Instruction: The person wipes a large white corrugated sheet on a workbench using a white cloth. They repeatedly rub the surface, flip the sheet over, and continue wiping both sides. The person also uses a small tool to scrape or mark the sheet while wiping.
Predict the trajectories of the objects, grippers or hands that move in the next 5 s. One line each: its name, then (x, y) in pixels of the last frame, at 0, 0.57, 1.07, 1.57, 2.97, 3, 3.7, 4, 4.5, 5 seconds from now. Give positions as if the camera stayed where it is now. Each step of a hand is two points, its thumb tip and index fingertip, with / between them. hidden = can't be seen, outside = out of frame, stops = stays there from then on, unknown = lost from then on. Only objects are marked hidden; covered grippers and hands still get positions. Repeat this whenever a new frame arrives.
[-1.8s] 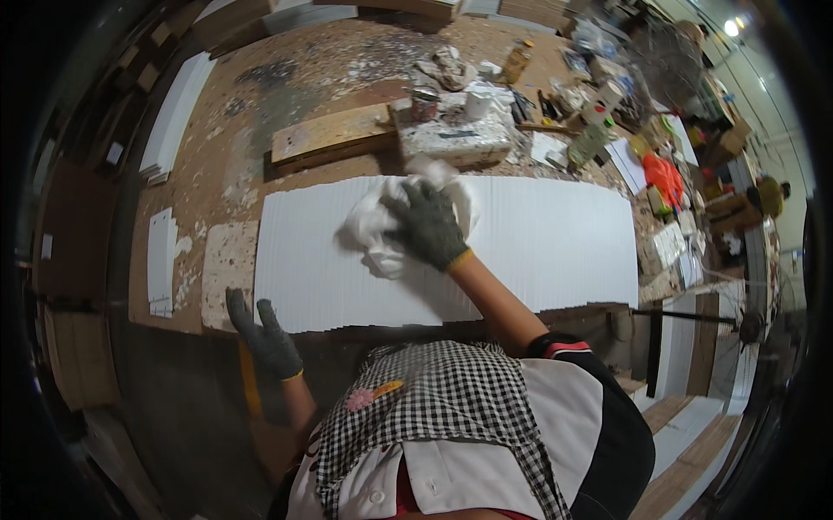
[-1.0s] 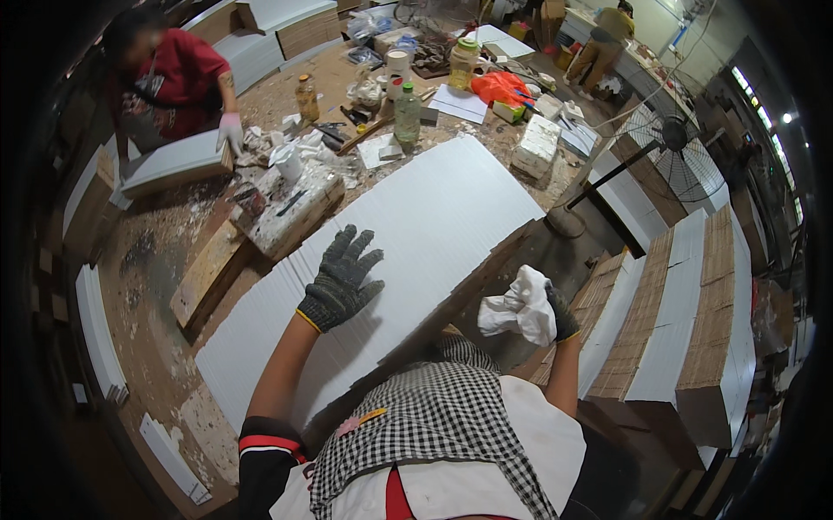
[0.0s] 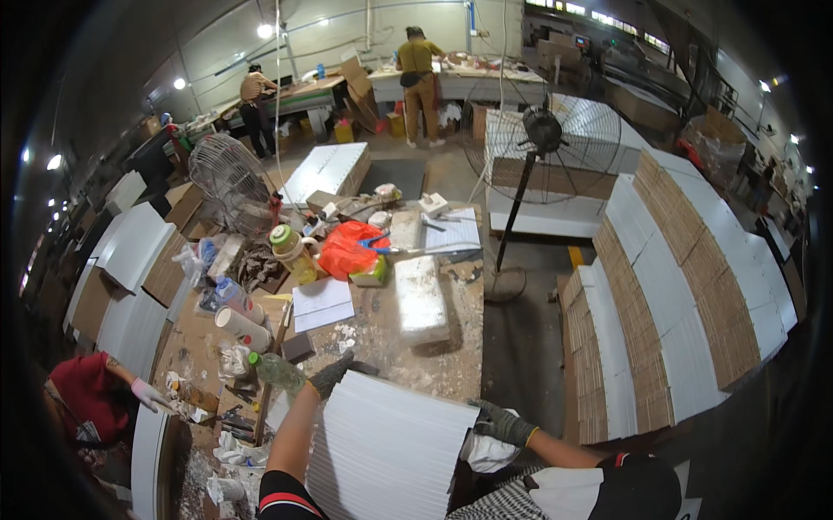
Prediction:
white cloth: (488, 450) (495, 454) (497, 459) (508, 425) (415, 258) (414, 259) (444, 323) (444, 321) (357, 434) (295, 494)
white wrapped block: (420, 299) (420, 299) (420, 299) (420, 299) (424, 297) (424, 298) (408, 348) (403, 348) (406, 334) (406, 334)
long stack of white boards: (377, 481) (395, 503) (390, 509) (380, 507) outside stops
left hand: (358, 358)/(372, 369) (350, 372)/(360, 368) (333, 373)/(347, 378) (340, 386)/(337, 379) (475, 408)/(455, 390) (474, 407)/(454, 391) (397, 388)/(384, 389) (350, 379)/(340, 379) (397, 517)/outside outside
right hand: (471, 428)/(467, 404) (480, 426)/(483, 409) (481, 437)/(486, 402) (491, 410)/(480, 383) (386, 250)/(400, 238) (386, 251)/(400, 239) (418, 323)/(427, 299) (420, 317)/(420, 300) (338, 418)/(318, 407) (287, 492)/(285, 482)

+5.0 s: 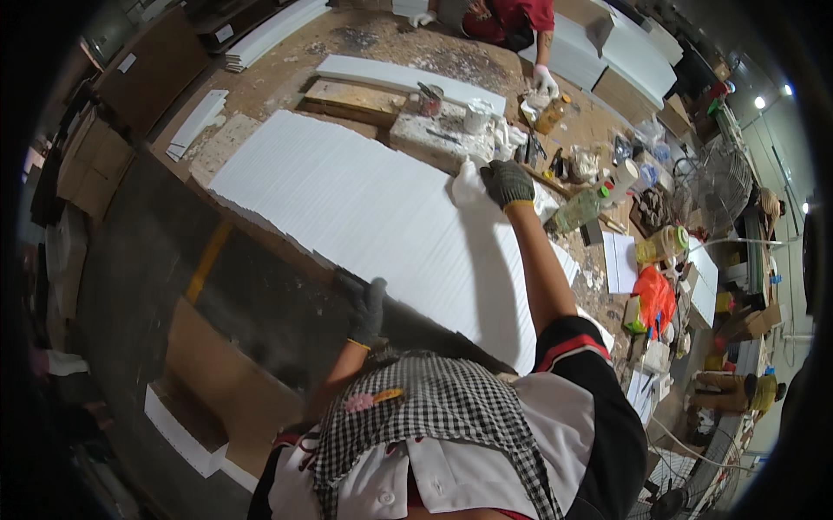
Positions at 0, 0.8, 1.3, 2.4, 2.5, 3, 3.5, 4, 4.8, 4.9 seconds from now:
white cloth: (474, 186) (375, 179) (333, 142) (251, 207) (238, 187) (255, 159) stops
small metal scraper blade: (444, 135) (444, 135) (444, 135) (449, 138) (454, 126) (389, 163) (389, 164) (387, 170) (360, 193) (361, 189)
left hand: (381, 281)/(351, 273) (396, 298)/(394, 286) (406, 304)/(407, 292) (255, 228)/(230, 230) (244, 206)/(217, 204) (262, 180)/(249, 161) stops
right hand: (480, 179)/(486, 181) (366, 183)/(391, 159) (330, 143)/(348, 124) (456, 144)/(453, 139) (453, 136)/(453, 135) (399, 170)/(397, 165) (400, 173)/(395, 164) (396, 180)/(390, 169) (370, 206)/(368, 195) (369, 201)/(368, 189)

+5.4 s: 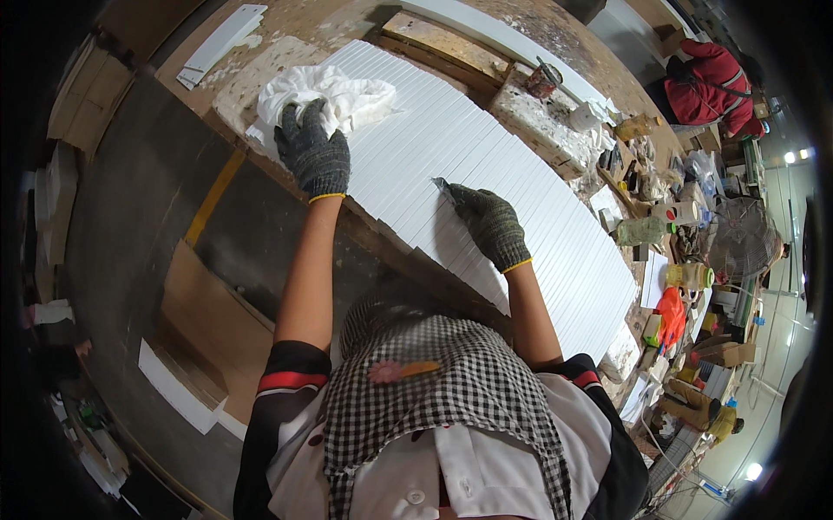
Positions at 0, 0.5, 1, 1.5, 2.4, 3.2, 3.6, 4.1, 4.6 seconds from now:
small metal scraper blade: (444, 188) (424, 203) (446, 198) (448, 163) (474, 131) (485, 117) (466, 129) (461, 136) (481, 130)
right hand: (462, 208)/(455, 191) (447, 222)/(437, 202) (464, 213)/(459, 191) (461, 181)/(455, 163) (484, 144)/(482, 133) (497, 129)/(492, 116) (483, 143)/(477, 130) (474, 158)/(468, 143) (498, 142)/(492, 129)

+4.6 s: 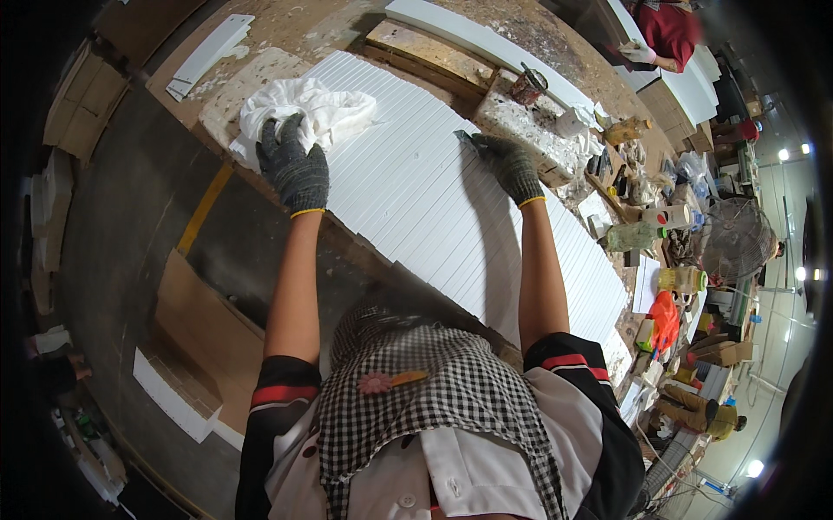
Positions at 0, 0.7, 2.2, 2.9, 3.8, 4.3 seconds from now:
white cloth: (303, 114) (304, 114) (304, 114) (303, 114) (238, 177) (240, 177)
small metal scraper blade: (465, 139) (473, 127) (465, 153) (461, 137) (411, 139) (392, 299)
left hand: (312, 146)/(298, 117) (310, 144)/(298, 118) (311, 144)/(300, 116) (312, 146)/(300, 118) (281, 205)/(256, 210) (287, 196)/(261, 206)
right hand: (482, 151)/(476, 138) (487, 141)/(478, 130) (478, 176)/(470, 159) (472, 157)/(464, 143) (422, 153)/(420, 136) (408, 325)/(404, 301)

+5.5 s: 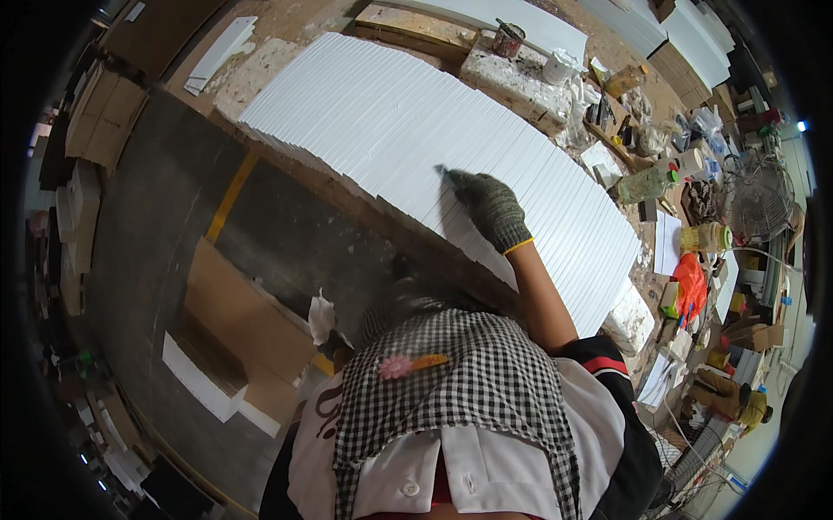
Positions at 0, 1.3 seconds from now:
small metal scraper blade: (444, 173) (503, 117)
right hand: (461, 192)/(453, 176) (511, 129)/(509, 116)

